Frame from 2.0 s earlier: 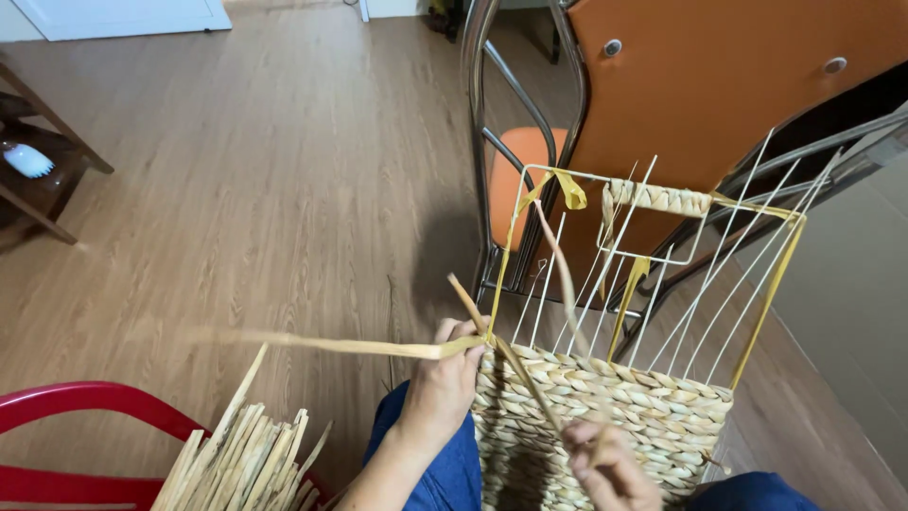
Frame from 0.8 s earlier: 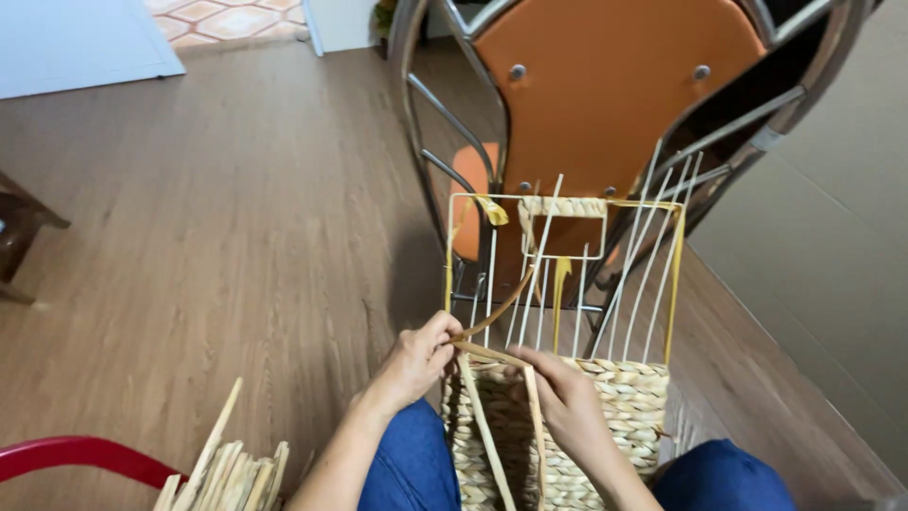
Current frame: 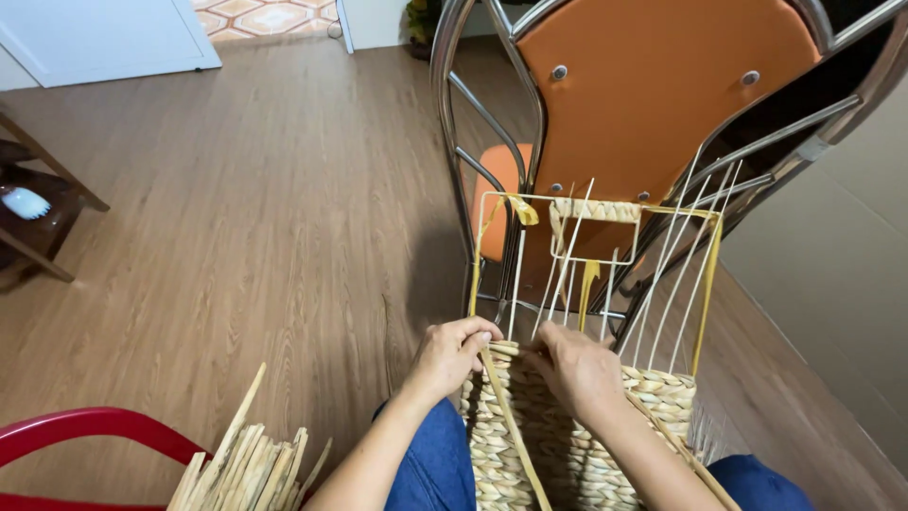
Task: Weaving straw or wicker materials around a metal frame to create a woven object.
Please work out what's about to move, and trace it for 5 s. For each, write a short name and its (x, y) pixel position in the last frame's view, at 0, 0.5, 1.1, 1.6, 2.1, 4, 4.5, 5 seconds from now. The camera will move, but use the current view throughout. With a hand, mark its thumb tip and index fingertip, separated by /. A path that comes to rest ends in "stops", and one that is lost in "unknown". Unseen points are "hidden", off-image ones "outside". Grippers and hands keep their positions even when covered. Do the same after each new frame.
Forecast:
woven straw panel on wire frame: (582, 380) (570, 382) (590, 381) (597, 380) (597, 378) (588, 339) (581, 354) (596, 350)
left hand: (491, 341)/(501, 334) (473, 334)/(486, 333) (479, 334)/(487, 332) (504, 332)/(507, 323) (503, 335)/(502, 328) (482, 336)/(487, 335) (480, 339)/(486, 338) (500, 319)/(503, 319)
right hand: (524, 362)/(542, 347) (537, 364)/(570, 364) (566, 370)/(592, 372) (591, 381)/(610, 383) (606, 439)/(613, 433) unknown

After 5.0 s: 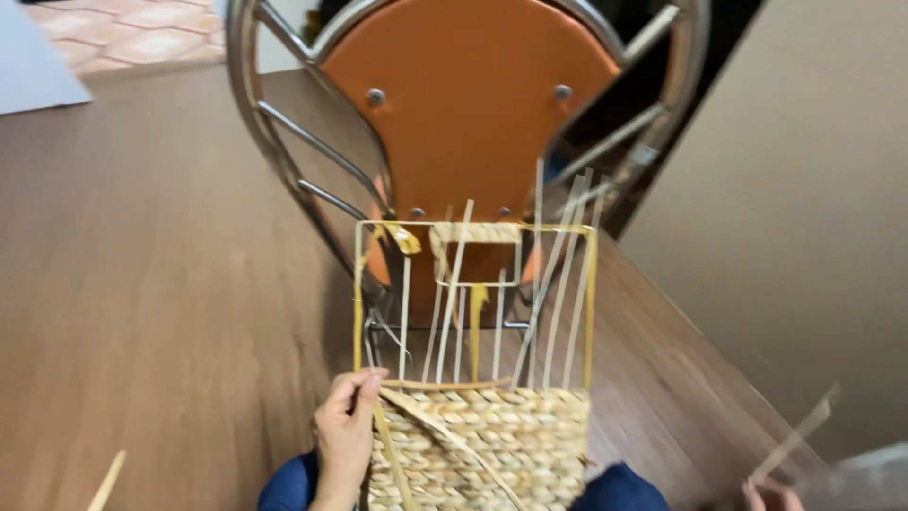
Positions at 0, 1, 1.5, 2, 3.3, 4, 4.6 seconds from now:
woven straw panel on wire frame: (477, 397) (462, 436) (460, 433) (460, 437) (466, 430) (467, 436) (469, 448)
long thin pale stick: (789, 441) (809, 376) hidden hidden (365, 246) (499, 195) (319, 232)
left hand: (374, 380)/(380, 378) (369, 400)/(371, 389) (367, 400)/(371, 389) (373, 399)/(373, 389) (382, 404)/(385, 396) (399, 402)/(395, 409) (401, 412)/(403, 410)
right hand: (756, 473)/(760, 475) outside (891, 391)/(874, 383) (778, 414)/(795, 401) (408, 468)/(431, 452) (436, 399)/(431, 393) (419, 416)/(417, 394)

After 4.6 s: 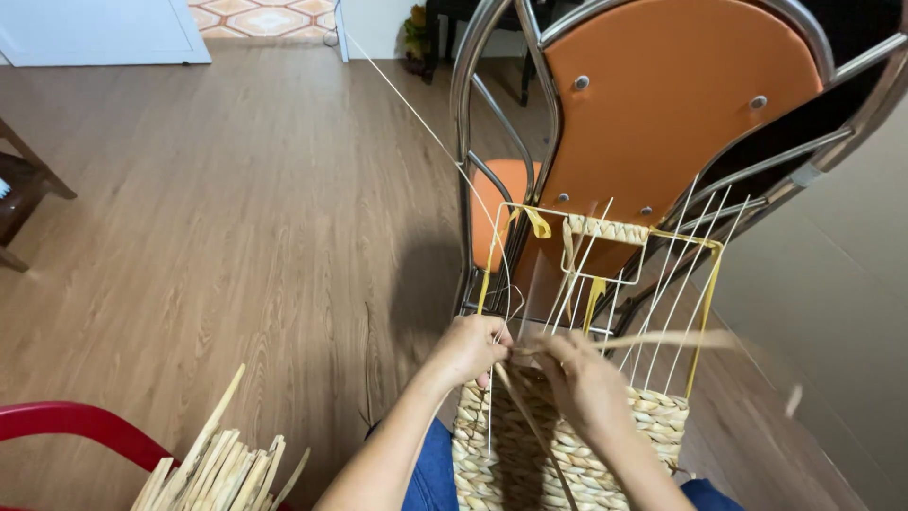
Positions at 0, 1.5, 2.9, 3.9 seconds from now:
long thin pale stick: (461, 170) (520, 170) (515, 173) (512, 182)
left hand: (509, 349)/(509, 348) (531, 352)/(524, 349) (538, 342)/(529, 330) (545, 353)/(548, 354)
right hand: (533, 353)/(531, 334) (572, 351)/(571, 340) (554, 399)/(564, 382) (585, 360)/(585, 344)

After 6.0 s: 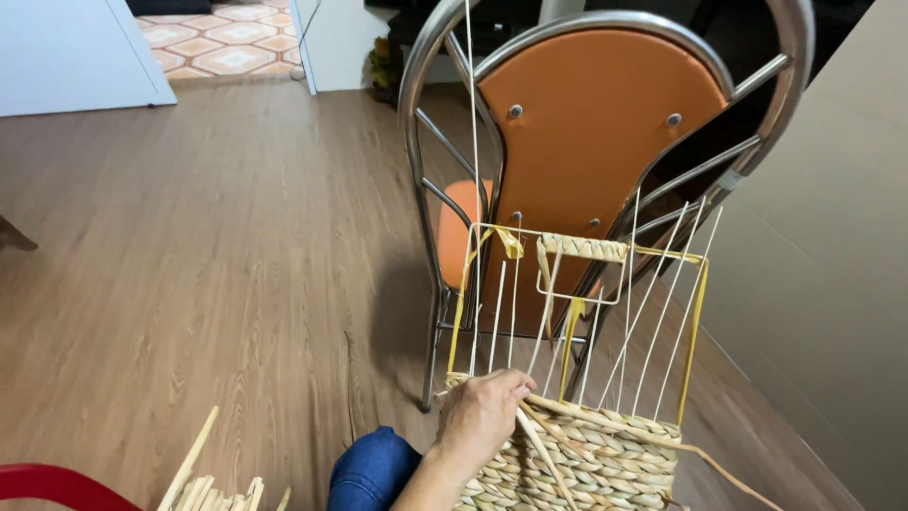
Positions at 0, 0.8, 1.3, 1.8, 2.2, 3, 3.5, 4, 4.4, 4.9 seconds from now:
woven straw panel on wire frame: (567, 419) (586, 466) (584, 454) (573, 421) (573, 421) (573, 421) (573, 421) (573, 421) (563, 412) (563, 413)
long thin pale stick: (475, 163) (478, 154) (481, 150) (474, 134) (506, 138) (498, 170) (488, 156) (624, 230) (739, 296) (887, 490)
metal scissors: hidden (719, 442) (745, 414) outside (565, 257) (573, 260) (540, 247) (686, 342) (728, 394) outside
left hand: (523, 385)/(529, 386) (539, 429)/(541, 428) (541, 424)/(543, 413) (471, 208)/(460, 189) (497, 188)/(494, 181) (496, 187)/(497, 179) (486, 177)/(485, 172) (572, 412)/(576, 403) (548, 412)/(553, 389) (540, 392)/(543, 382)

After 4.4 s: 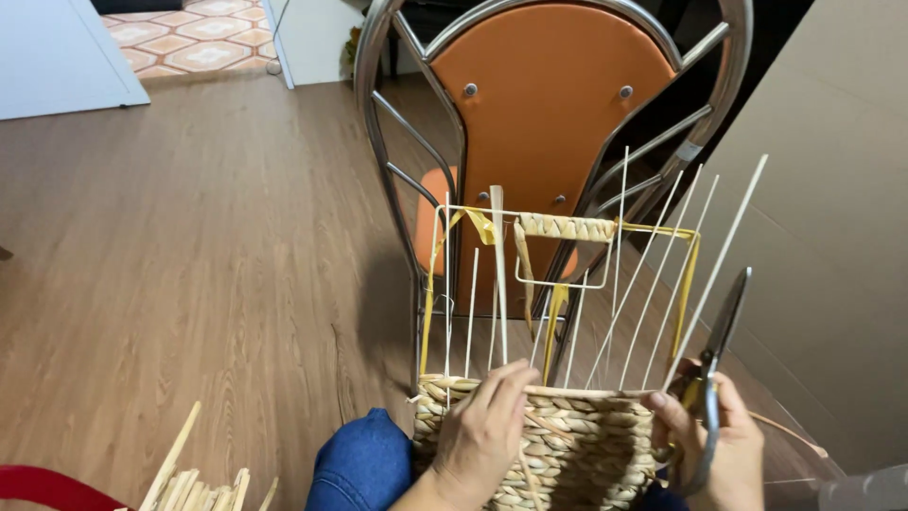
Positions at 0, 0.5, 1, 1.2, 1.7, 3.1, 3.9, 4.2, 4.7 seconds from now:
woven straw panel on wire frame: (543, 400) (544, 401) (547, 401) (548, 401) (543, 376) (539, 413) (536, 407) (543, 404) (541, 402)
long thin pale stick: (717, 273) (870, 456) hidden hidden hidden hidden hidden hidden hidden
metal scissors: (708, 372) (902, 471) (850, 455) hidden hidden hidden hidden hidden hidden
left hand: (528, 401)/(532, 377) (520, 381)/(523, 371) (513, 377)/(507, 367) (512, 377)/(506, 372) (495, 368)/(488, 363) (499, 375)/(503, 374) (517, 386)/(506, 381) (514, 379)/(517, 371) (514, 372)/(513, 364)
right hand: (658, 401)/(674, 376) (845, 463)/(859, 457) (802, 454)/(839, 435) (712, 415)/(712, 390) (602, 424)/(581, 415) (525, 443)/(543, 398) (684, 304)/(659, 307) (543, 378)/(535, 372) (549, 365)/(541, 367)

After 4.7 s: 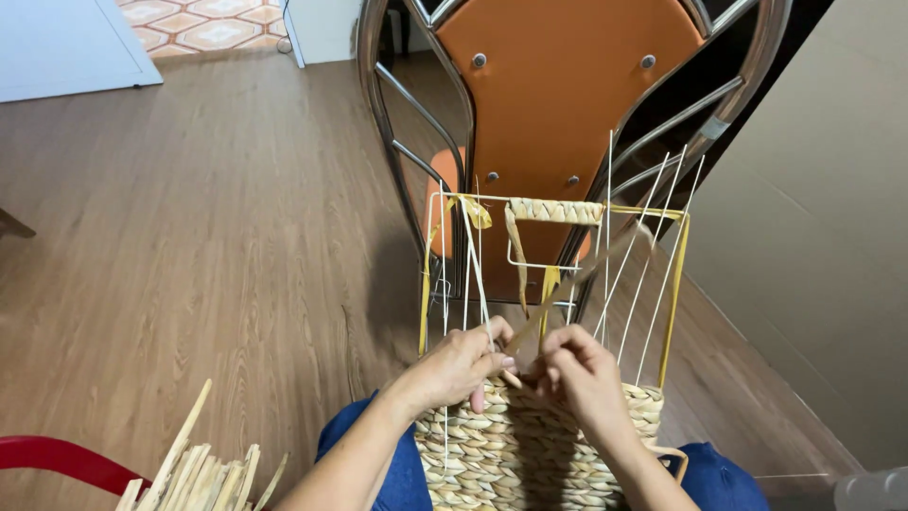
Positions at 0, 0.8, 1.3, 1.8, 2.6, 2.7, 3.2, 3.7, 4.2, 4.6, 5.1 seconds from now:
woven straw panel on wire frame: (539, 390) (541, 388) (544, 387) (546, 378) (548, 388) (550, 386) (541, 364) (529, 349) (521, 345) stops
left hand: (511, 359)/(510, 351) (512, 359)/(500, 353) (534, 371)/(533, 368) (534, 341)/(535, 348) (500, 341)/(504, 329) (453, 330)/(440, 305) (411, 307)/(437, 317) (414, 300)/(436, 310) (493, 329)/(499, 317) (506, 320)/(513, 304) (525, 321)/(526, 323)
right hand: (548, 353)/(541, 354) (564, 387)/(575, 373) (566, 349)/(570, 334) (574, 327)/(562, 312) (641, 363)/(636, 363) (658, 369)/(653, 367) (676, 340)/(656, 333) (649, 328)/(632, 327) (627, 360)/(627, 363) (540, 348)/(541, 337) (608, 297)/(609, 279)

